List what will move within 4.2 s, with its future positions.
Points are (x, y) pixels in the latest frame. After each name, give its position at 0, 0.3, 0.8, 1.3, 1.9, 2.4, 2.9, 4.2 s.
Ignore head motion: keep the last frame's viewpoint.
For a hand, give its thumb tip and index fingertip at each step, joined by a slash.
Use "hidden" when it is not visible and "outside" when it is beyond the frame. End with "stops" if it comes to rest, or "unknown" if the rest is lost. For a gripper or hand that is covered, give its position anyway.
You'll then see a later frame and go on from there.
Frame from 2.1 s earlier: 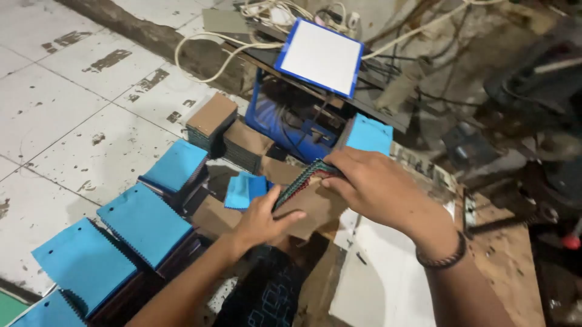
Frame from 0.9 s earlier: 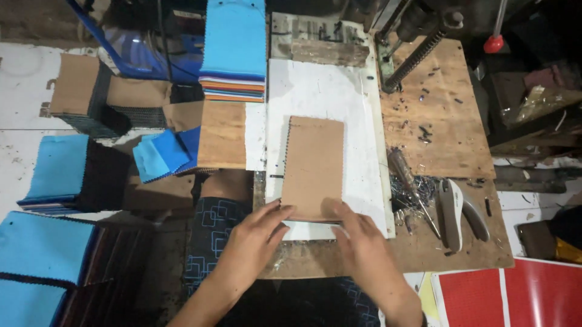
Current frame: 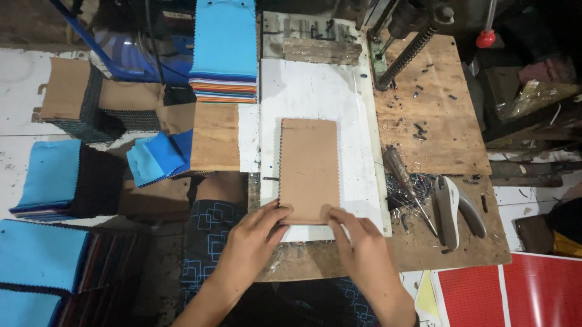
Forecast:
brown-topped fabric swatch stack: (309, 171) (309, 171) (312, 171) (324, 168) (330, 175) (321, 177) (309, 172) (304, 171)
grey and white plier stapler: (457, 211) (457, 211) (457, 211) (455, 209) (414, 174) (300, 178) (291, 175) (294, 178)
left hand: (288, 231)/(291, 211) (286, 232)/(289, 213) (290, 235)/(291, 215) (310, 231)/(313, 217) (286, 137)/(287, 131) (277, 175)/(274, 167) (273, 173)/(273, 165) (270, 171)/(270, 170)
right hand: (331, 228)/(329, 212) (328, 235)/(325, 217) (336, 229)/(332, 212) (472, 204)/(461, 190) (415, 187)/(405, 153) (302, 189)/(297, 165) (299, 192)/(290, 165) (303, 192)/(290, 168)

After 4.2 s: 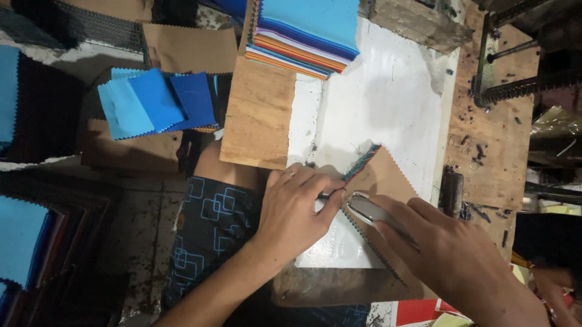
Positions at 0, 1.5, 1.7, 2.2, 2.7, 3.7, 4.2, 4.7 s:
grey and white plier stapler: (377, 216) (373, 219) (372, 216) (368, 215) (370, 213) (368, 213) (364, 212) (371, 216)
right hand: (382, 235)/(367, 196) (379, 235)/(372, 199) (374, 232)/(372, 200) (372, 229)/(367, 201) (374, 237)/(372, 200) (372, 232)/(363, 193) (373, 226)/(369, 196) (376, 238)/(380, 206)

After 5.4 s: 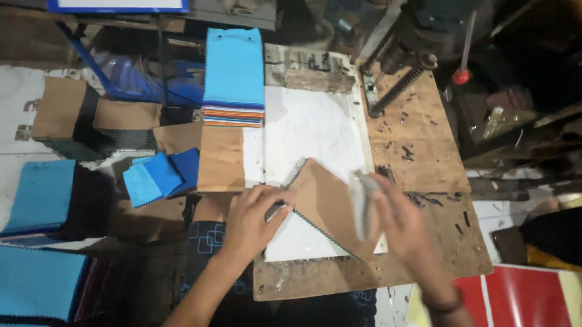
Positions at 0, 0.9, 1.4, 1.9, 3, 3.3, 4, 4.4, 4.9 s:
brown-topped fabric swatch stack: (332, 207) (333, 191) (328, 192) (321, 184) (321, 184) (321, 184) (321, 184) (321, 184) hidden
blue-topped fabric swatch stack: (161, 176) (161, 176) (161, 176) (161, 176) (137, 174) (139, 175) (144, 220) (312, 210) (328, 190)
grey and white plier stapler: (364, 204) (425, 225) stops
left hand: (289, 208)/(291, 195) (330, 260)/(335, 236) (310, 248)/(316, 233) (292, 255)/(291, 240) (138, 176)/(124, 176) (127, 174)/(109, 163) (156, 258)/(139, 222) (287, 248)/(280, 216) (325, 205)/(309, 213)
right hand: (379, 193)/(370, 176) (370, 243)/(370, 223) (353, 247)/(354, 233) (346, 239)/(340, 237) (121, 176)/(104, 170) (128, 173)/(111, 161) (78, 256)/(84, 213) (306, 175)/(306, 156) (332, 134)/(329, 128)

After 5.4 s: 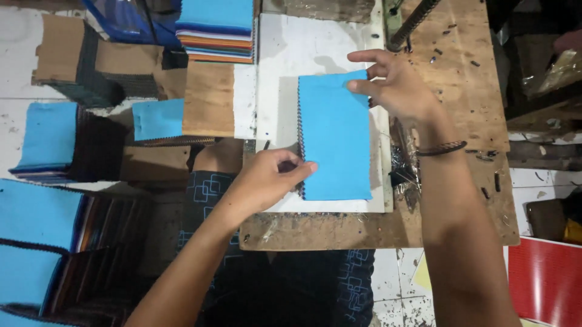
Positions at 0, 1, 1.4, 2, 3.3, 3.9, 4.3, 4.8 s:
blue-topped fabric swatch stack: (335, 136) (318, 134) (319, 133) (326, 133) (319, 133) stops
left hand: (316, 164)/(306, 176) (302, 162)/(294, 172) (307, 158)/(297, 175) (310, 157)/(298, 177) (311, 166)/(301, 175) (307, 144)/(298, 164) (313, 119)/(281, 138) (313, 121)/(284, 140)
right hand: (350, 83)/(348, 60) (340, 82)/(340, 68) (346, 126)/(357, 85) (359, 171)/(363, 137) (323, 196)/(325, 183) (321, 194)/(330, 182) (320, 194)/(325, 183) (316, 194)/(324, 183)

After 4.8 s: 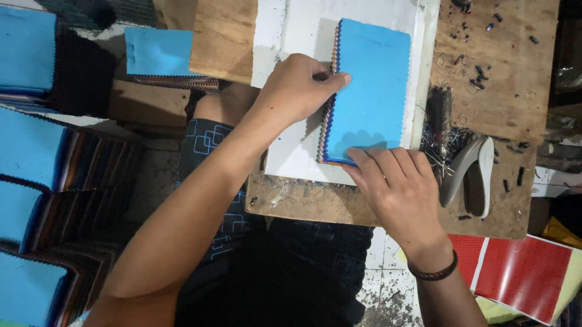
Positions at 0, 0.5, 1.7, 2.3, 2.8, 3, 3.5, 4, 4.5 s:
blue-topped fabric swatch stack: (367, 93) (371, 92) (377, 99) (370, 94) (364, 93) (364, 92) (371, 94) (378, 97) (384, 98)
left hand: (348, 77)/(312, 94) (354, 49)/(315, 66) (339, 171)/(342, 155) (329, 171)/(328, 143) (327, 172)/(325, 139) (330, 173)/(325, 138) (333, 172)/(332, 143) (341, 173)/(340, 171) (342, 160)/(343, 156)
right hand: (341, 163)/(353, 151) (354, 159)/(362, 155) (384, 174)/(395, 152) (342, 163)/(348, 151) (335, 160)/(345, 148) (339, 155)/(343, 146) (342, 175)/(353, 148) (399, 173)/(395, 171) (401, 163)/(403, 149)

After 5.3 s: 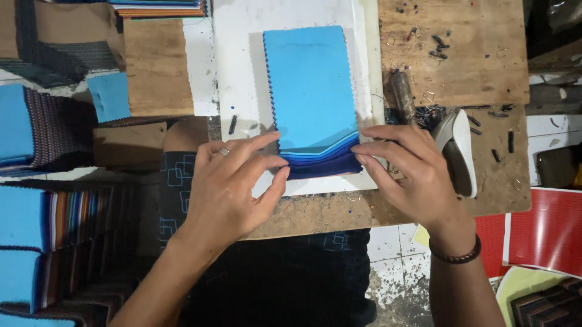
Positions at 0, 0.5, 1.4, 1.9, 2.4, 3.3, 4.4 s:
left hand: (287, 171)/(283, 166) (278, 159)/(283, 163) (281, 173)/(280, 172) (281, 169)/(291, 174) (290, 175)/(282, 170) (288, 200)/(278, 163) (340, 197)/(347, 140)
right hand: (361, 158)/(357, 148) (359, 152)/(359, 151) (358, 164)/(358, 157) (359, 156)/(350, 158) (351, 168)/(353, 159) (370, 176)/(380, 161) (307, 37)/(303, 32)

